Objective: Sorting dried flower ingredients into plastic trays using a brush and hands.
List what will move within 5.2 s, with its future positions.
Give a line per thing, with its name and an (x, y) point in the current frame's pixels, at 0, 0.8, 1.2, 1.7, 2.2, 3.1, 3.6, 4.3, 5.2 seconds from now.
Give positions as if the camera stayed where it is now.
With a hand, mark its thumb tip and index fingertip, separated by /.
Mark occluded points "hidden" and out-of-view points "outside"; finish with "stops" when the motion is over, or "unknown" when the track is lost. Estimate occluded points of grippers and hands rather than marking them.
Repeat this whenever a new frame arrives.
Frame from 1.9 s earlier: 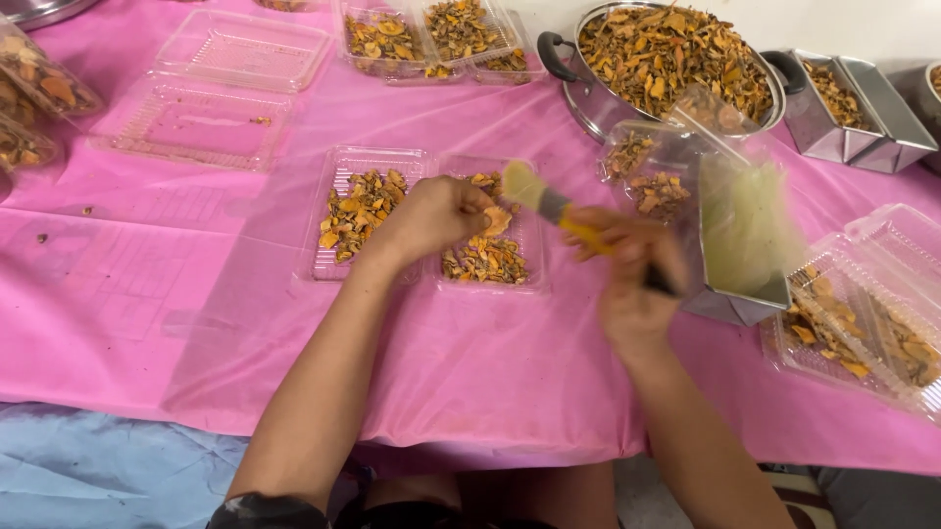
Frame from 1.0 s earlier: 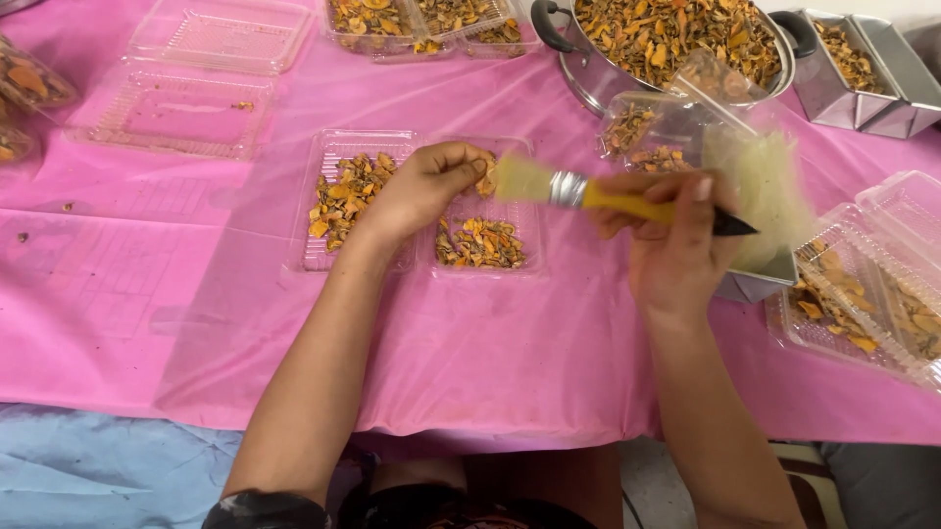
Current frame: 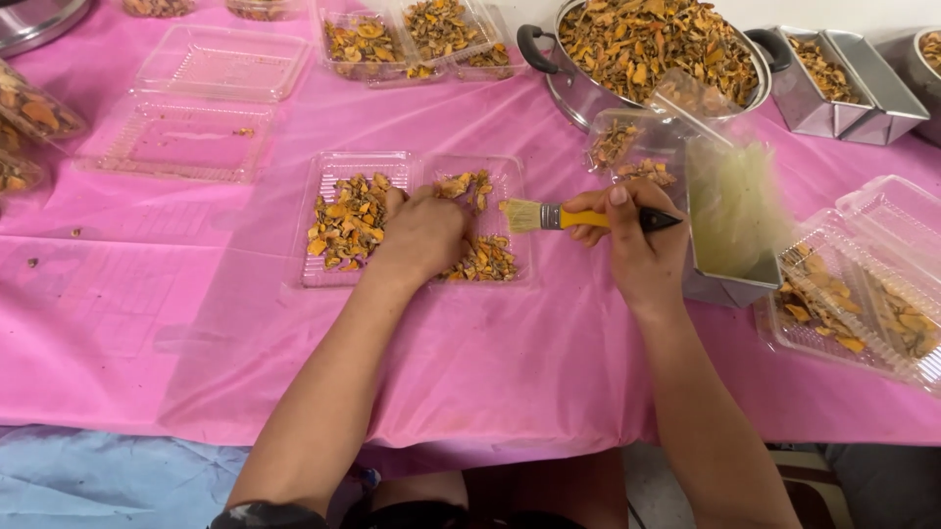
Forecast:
yellow-handled paintbrush: (585, 217) (561, 207) (582, 214) (582, 214) (549, 224) (581, 223) (574, 224) (538, 239) (571, 223)
left hand: (466, 246)/(467, 246) (465, 204)/(474, 193) (449, 200)/(456, 199) (460, 251)/(454, 249) (465, 214)/(468, 220) (446, 184)/(446, 180) (456, 254)/(443, 247) (475, 187)/(483, 183) (464, 243)/(462, 247)
right hand: (622, 185)/(600, 212) (616, 203)/(578, 209) (623, 186)/(595, 209) (612, 186)/(589, 212) (574, 211)/(557, 223) (615, 193)/(587, 219) (595, 198)/(569, 219) (554, 220)/(534, 233) (595, 202)/(576, 222)

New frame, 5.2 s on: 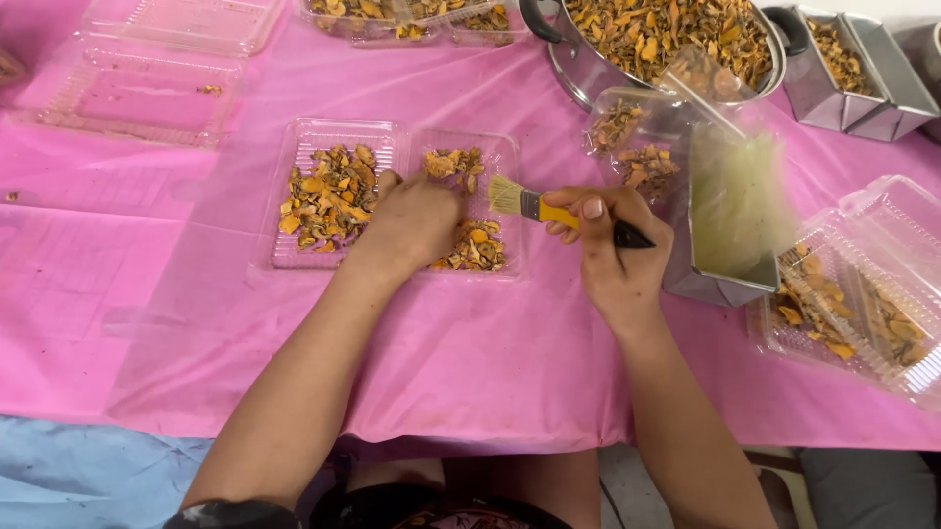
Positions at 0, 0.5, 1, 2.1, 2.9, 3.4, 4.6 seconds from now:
yellow-handled paintbrush: (566, 217) (550, 232) (534, 233) (567, 224) (566, 217) stops
left hand: (450, 227)/(448, 230) (456, 184)/(455, 185) (460, 203)/(459, 203) (449, 214)/(450, 212) (455, 174)/(455, 166) (453, 231)/(459, 216) (436, 169)/(438, 176)
right hand: (594, 196)/(571, 216) (577, 205)/(552, 229) (552, 208)/(538, 229) (594, 198)/(570, 221) (611, 193)/(578, 212) (617, 189)/(585, 206) (614, 192)/(581, 205)

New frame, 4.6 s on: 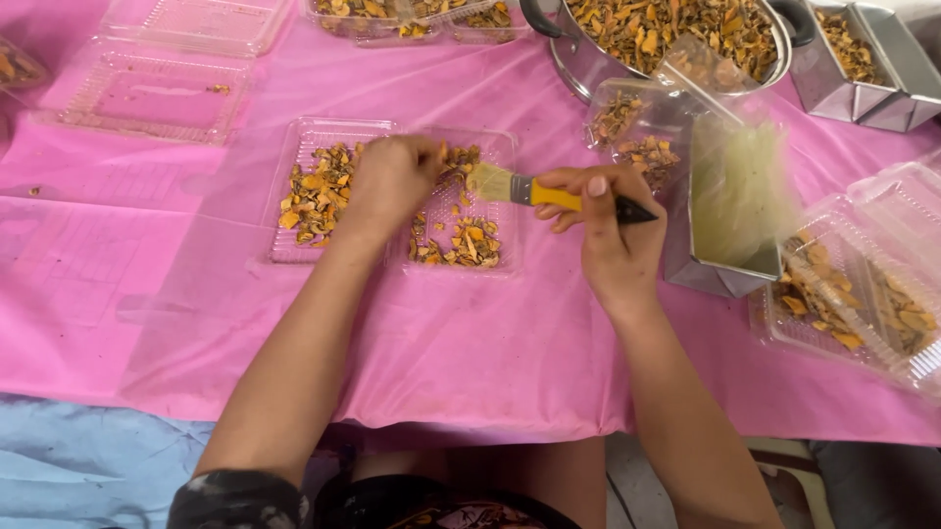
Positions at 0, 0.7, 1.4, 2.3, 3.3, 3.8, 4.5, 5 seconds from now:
yellow-handled paintbrush: (562, 197) (551, 200) (545, 198) (558, 224) (562, 217) (540, 224) (560, 215) (560, 205)
left hand: (438, 162)/(441, 170) (470, 233)/(465, 234) (452, 198)/(466, 181) (447, 148)/(441, 140) (458, 210)/(455, 213) (457, 197)/(464, 191) (450, 244)/(438, 234) (457, 199)/(458, 202)
right hand: (605, 175)/(575, 190) (582, 175)/(562, 196) (593, 193)/(562, 199) (584, 190)/(554, 214) (584, 185)/(554, 205) (558, 195)/(534, 215) (587, 184)/(565, 209) (601, 187)/(569, 200)

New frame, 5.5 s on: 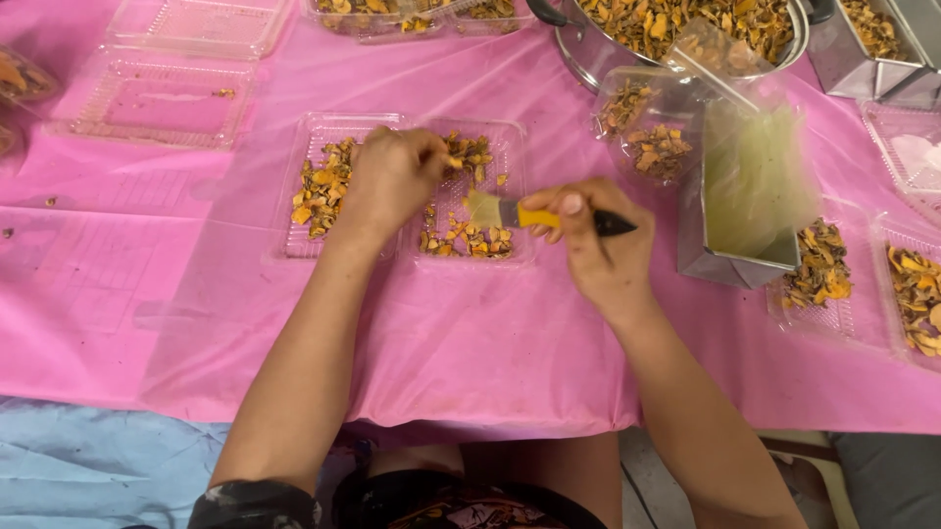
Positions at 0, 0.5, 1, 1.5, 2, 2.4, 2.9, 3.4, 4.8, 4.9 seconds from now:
yellow-handled paintbrush: (547, 217) (567, 203) (566, 194) (562, 216) (572, 206) (569, 208) (562, 201) (566, 206) (549, 214) (553, 210)
left hand: (443, 162)/(444, 159) (473, 233)/(469, 230) (472, 198)/(470, 197) (459, 175)/(459, 172) (459, 243)/(459, 219) (457, 234)/(456, 238) (469, 180)/(474, 169) (458, 163)/(464, 157) (455, 145)/(453, 141) (457, 161)/(452, 147)
right hand: (571, 190)/(543, 208) (599, 174)/(572, 197) (615, 187)/(584, 196) (590, 187)/(566, 212) (603, 177)/(576, 199) (592, 175)/(565, 197) (614, 184)/(578, 196) (593, 173)/(564, 192) (566, 184)/(539, 199) (573, 180)/(544, 195)

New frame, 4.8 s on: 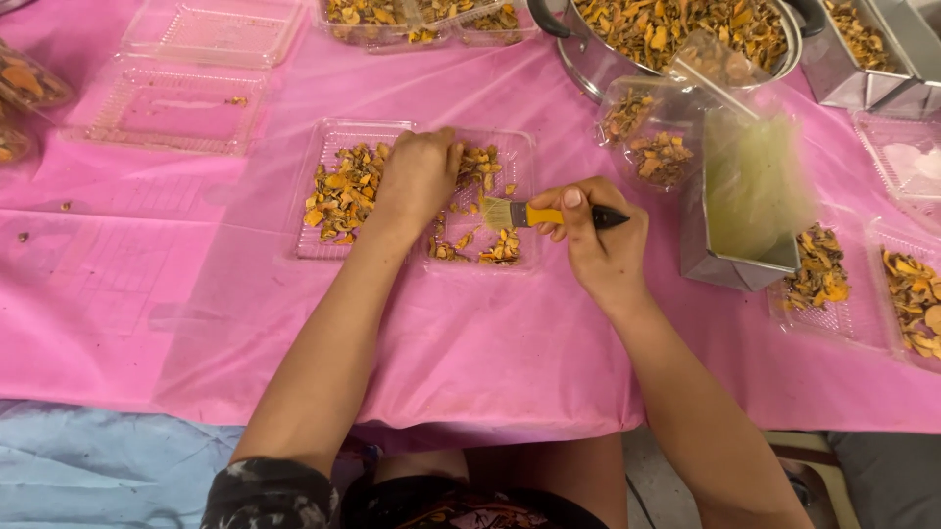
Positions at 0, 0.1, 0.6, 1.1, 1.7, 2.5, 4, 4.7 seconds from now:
yellow-handled paintbrush: (553, 216) (556, 212) (536, 198) (565, 181) (556, 193) (571, 193) (569, 198) (590, 193)
left hand: (458, 152)/(456, 149) (460, 167)/(456, 154) (444, 190)/(453, 191) (457, 224)/(458, 219) (480, 223)/(476, 217) (459, 149)/(458, 138) (469, 203)/(476, 197) (471, 161)/(473, 148)
right hand: (569, 186)/(542, 202) (576, 183)/(547, 198) (564, 177)/(547, 192) (587, 166)/(568, 179) (583, 180)/(565, 195) (607, 182)/(585, 193) (600, 180)/(577, 196) (628, 166)/(593, 185)

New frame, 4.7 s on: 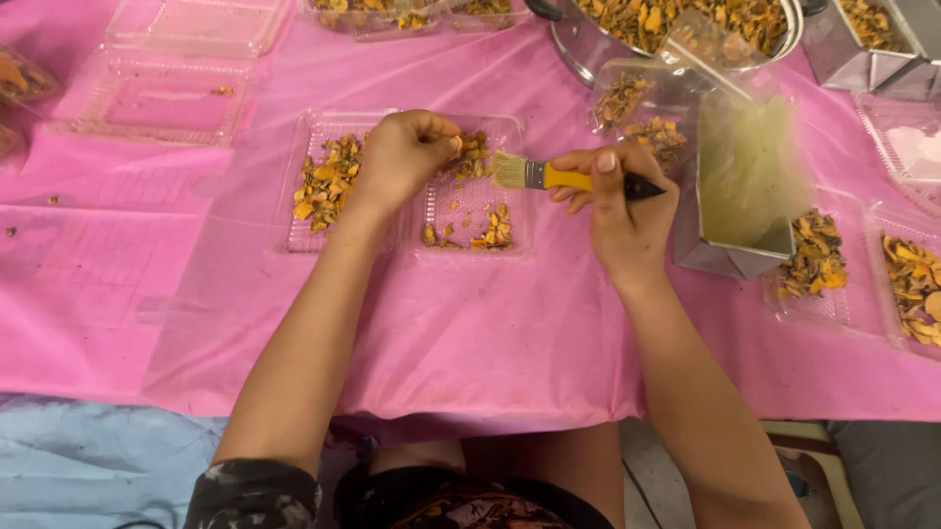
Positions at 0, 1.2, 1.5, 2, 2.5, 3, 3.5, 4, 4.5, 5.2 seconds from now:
yellow-handled paintbrush: (573, 178) (577, 173) (537, 201) (574, 197) (574, 192) (577, 191) (537, 216) (555, 203) (558, 203) (534, 218)
small bright orange dried piece: hidden (478, 238) (478, 238) (478, 238) (478, 238) (478, 238) (478, 238) (478, 238) (470, 193) (459, 136)
left hand: (458, 148)/(460, 136) (487, 209)/(490, 205) (471, 180)/(475, 181) (443, 144)/(443, 145) (503, 238)/(507, 212) (494, 192)/(499, 194) (478, 150)/(485, 148) (457, 157)/(453, 144) (462, 216)/(464, 221) (455, 138)/(460, 132)
right hand: (610, 149)/(578, 170) (604, 132)/(578, 164) (550, 195)/(544, 205) (606, 179)/(583, 193) (596, 171)/(575, 188) (615, 176)/(587, 188) (550, 202)/(543, 218) (575, 186)/(559, 205) (582, 185)/(565, 203) (555, 200)/(542, 214)

